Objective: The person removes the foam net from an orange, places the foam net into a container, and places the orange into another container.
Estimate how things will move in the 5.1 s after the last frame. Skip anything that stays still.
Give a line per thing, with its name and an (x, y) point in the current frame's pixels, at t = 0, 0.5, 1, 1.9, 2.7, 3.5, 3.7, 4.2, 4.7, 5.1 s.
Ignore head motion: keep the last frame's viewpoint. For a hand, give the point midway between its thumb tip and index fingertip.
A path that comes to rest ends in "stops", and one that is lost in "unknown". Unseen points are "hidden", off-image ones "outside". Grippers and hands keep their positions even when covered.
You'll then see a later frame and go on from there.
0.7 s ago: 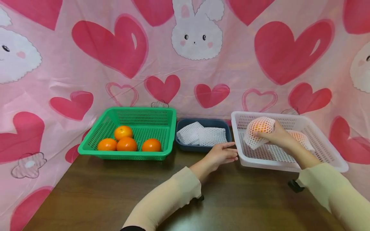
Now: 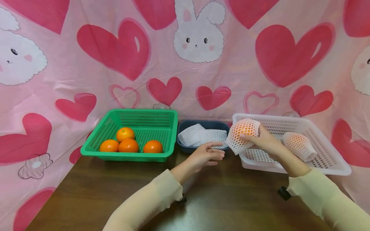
orange: (245, 132) (226, 146) (212, 164) (198, 175) (199, 177) (198, 178) (198, 178) (197, 178) (196, 181) (194, 181)
white foam net: (243, 135) (224, 149) (211, 168) (198, 177) (199, 180) (198, 178) (198, 178) (197, 176) (196, 178) (195, 178)
left hand: (224, 151) (209, 159) (198, 162) (199, 166) (199, 166) (201, 169) (200, 169) stops
right hand: (244, 131) (225, 145) (212, 163) (202, 166) (203, 169) (202, 166) (203, 169) (203, 172) (200, 173) (201, 178)

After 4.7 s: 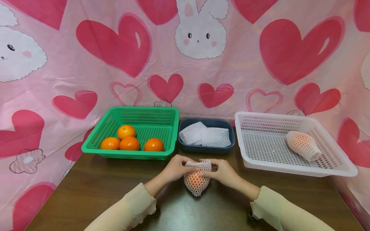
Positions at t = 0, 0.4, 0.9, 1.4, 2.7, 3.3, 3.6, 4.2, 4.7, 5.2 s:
orange: (197, 180) (195, 180) (194, 178) (191, 177) (185, 178) (186, 177) stops
white foam net: (197, 177) (196, 177) (197, 173) (195, 173) (193, 165) (195, 163) (196, 162) (199, 139) (203, 131) (206, 130)
left hand: (199, 169) (198, 167) (199, 168) (197, 166) (194, 164) (193, 172) (192, 174) stops
right hand: (201, 172) (202, 177) (203, 171) (202, 176) (195, 166) (196, 161) (198, 159) (202, 139) (206, 129) (214, 125)

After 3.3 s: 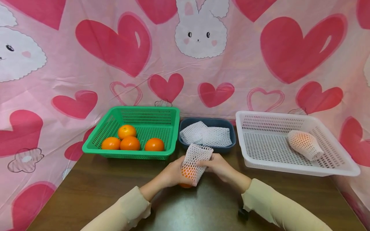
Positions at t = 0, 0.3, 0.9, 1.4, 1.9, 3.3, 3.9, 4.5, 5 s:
orange: (186, 176) (187, 177) (187, 175) (188, 175) (188, 175) (189, 175) (187, 170) (172, 149) (153, 133)
white foam net: (195, 163) (196, 161) (200, 139) (204, 130) (207, 130) stops
left hand: (194, 172) (193, 173) (192, 176) (193, 175) (193, 175) (194, 175) (193, 167) (177, 144) (156, 128)
right hand: (197, 161) (198, 158) (203, 138) (207, 129) (214, 125) (199, 138) (199, 133) (195, 131) (185, 136)

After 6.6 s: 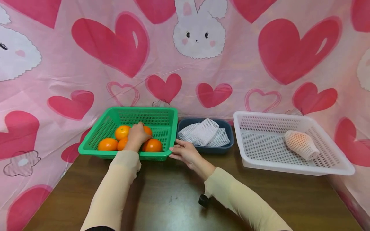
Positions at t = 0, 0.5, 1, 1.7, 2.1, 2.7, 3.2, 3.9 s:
left hand: (145, 131) (144, 131) (145, 131) (149, 123) (161, 126) (189, 133) (208, 134) (233, 146)
right hand: (171, 145) (172, 145) (172, 145) (179, 141) (191, 140) (224, 131) (262, 126) (295, 128)

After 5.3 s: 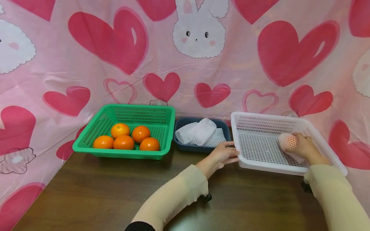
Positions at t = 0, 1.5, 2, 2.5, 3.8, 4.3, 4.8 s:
orange: (290, 143) (275, 138) (260, 140) (243, 141) (206, 165) (201, 169) (200, 168)
white foam net: (290, 144) (275, 138) (259, 140) (242, 141) (206, 165) (202, 170) (203, 168)
left hand: (240, 148) (238, 149) (237, 149) (230, 152) (198, 164) stops
right hand: (293, 142) (275, 139) (258, 142) (242, 143) (203, 164) (198, 168) (207, 167)

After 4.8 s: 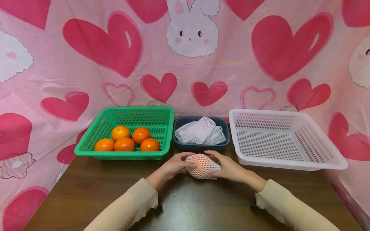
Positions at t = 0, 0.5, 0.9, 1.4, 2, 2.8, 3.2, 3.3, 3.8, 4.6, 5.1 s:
orange: (199, 166) (198, 165) (194, 166) (192, 167) (192, 168) (192, 168) (192, 167) (191, 167) (190, 167) (184, 173) (184, 172)
white foam net: (202, 166) (201, 165) (197, 166) (195, 165) (194, 164) (193, 161) (193, 161) (193, 163) (193, 160) (200, 146) (216, 129)
left hand: (197, 161) (203, 162) (202, 163) (199, 159) (196, 157) (194, 162) (193, 160) (193, 159) (194, 155) (195, 167) (193, 169)
right hand: (206, 165) (206, 164) (204, 162) (202, 167) (202, 165) (197, 164) (200, 165) (200, 165) (195, 163) (203, 147) (220, 128)

